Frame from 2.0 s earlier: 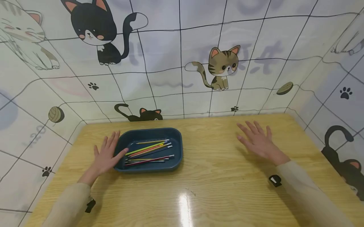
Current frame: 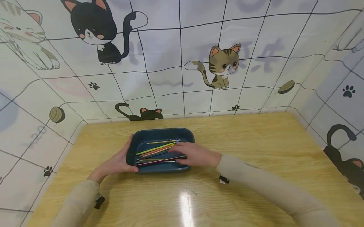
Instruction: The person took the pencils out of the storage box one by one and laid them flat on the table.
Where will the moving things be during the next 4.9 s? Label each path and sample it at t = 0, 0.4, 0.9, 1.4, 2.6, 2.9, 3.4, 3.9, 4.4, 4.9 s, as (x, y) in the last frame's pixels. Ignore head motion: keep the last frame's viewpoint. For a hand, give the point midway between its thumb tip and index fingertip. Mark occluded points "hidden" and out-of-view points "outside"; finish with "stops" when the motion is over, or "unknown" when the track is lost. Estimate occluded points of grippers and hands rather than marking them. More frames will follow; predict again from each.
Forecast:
dark blue storage box: (161, 150) (161, 150) (161, 150) (160, 150) (157, 148) (155, 148) stops
red pencil: (161, 161) (161, 161) (160, 159) (157, 157) (189, 130) (197, 128) (204, 126) (210, 122) stops
left hand: (138, 151) (138, 151) (139, 150) (138, 150) (135, 149) (133, 150) (130, 149) unknown
right hand: (175, 158) (169, 158) (171, 159) (172, 156) (203, 134) (211, 131) (217, 127) (221, 123) stops

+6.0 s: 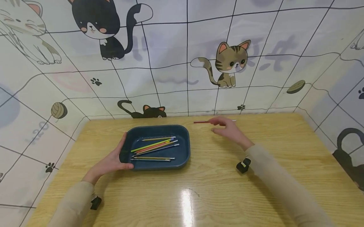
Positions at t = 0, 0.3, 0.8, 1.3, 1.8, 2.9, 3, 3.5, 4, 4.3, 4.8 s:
right hand: (212, 125) (202, 130) (183, 140) (171, 144) (165, 145) (165, 151) (164, 152) (165, 153) (162, 150) (162, 147) (166, 148)

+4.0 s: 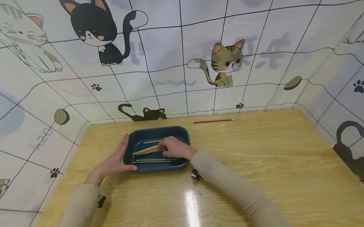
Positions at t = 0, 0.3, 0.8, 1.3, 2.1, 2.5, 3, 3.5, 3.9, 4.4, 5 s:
dark blue striped pencil: (156, 151) (155, 149) (156, 150) (166, 148) (190, 147) (208, 149) (220, 142) (219, 139) (216, 134) (214, 126) (213, 123)
right hand: (163, 151) (163, 148) (167, 149) (178, 148) (202, 149) (219, 150) (231, 144) (231, 140) (227, 135) (226, 127) (224, 123)

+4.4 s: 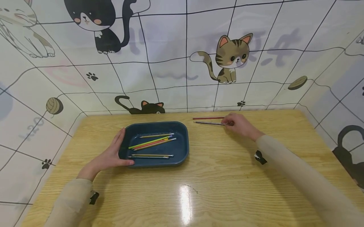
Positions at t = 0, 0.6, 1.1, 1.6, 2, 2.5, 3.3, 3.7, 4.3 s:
right hand: (226, 125) (225, 121) (224, 120) (225, 119) (227, 119) (228, 118) (207, 128) (196, 134) (181, 143)

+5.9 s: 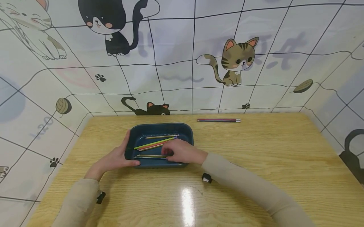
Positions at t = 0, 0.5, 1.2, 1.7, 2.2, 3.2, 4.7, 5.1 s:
yellow pencil: (155, 157) (156, 156) (157, 157) (157, 154) (160, 152) (187, 148) (220, 128) (220, 125)
right hand: (166, 158) (170, 158) (168, 159) (169, 154) (174, 152) (201, 146) (232, 129) (231, 126)

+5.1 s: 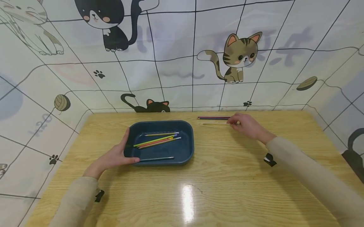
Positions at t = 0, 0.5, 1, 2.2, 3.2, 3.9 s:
right hand: (232, 125) (233, 123) (231, 122) (230, 122) (224, 120) (209, 128)

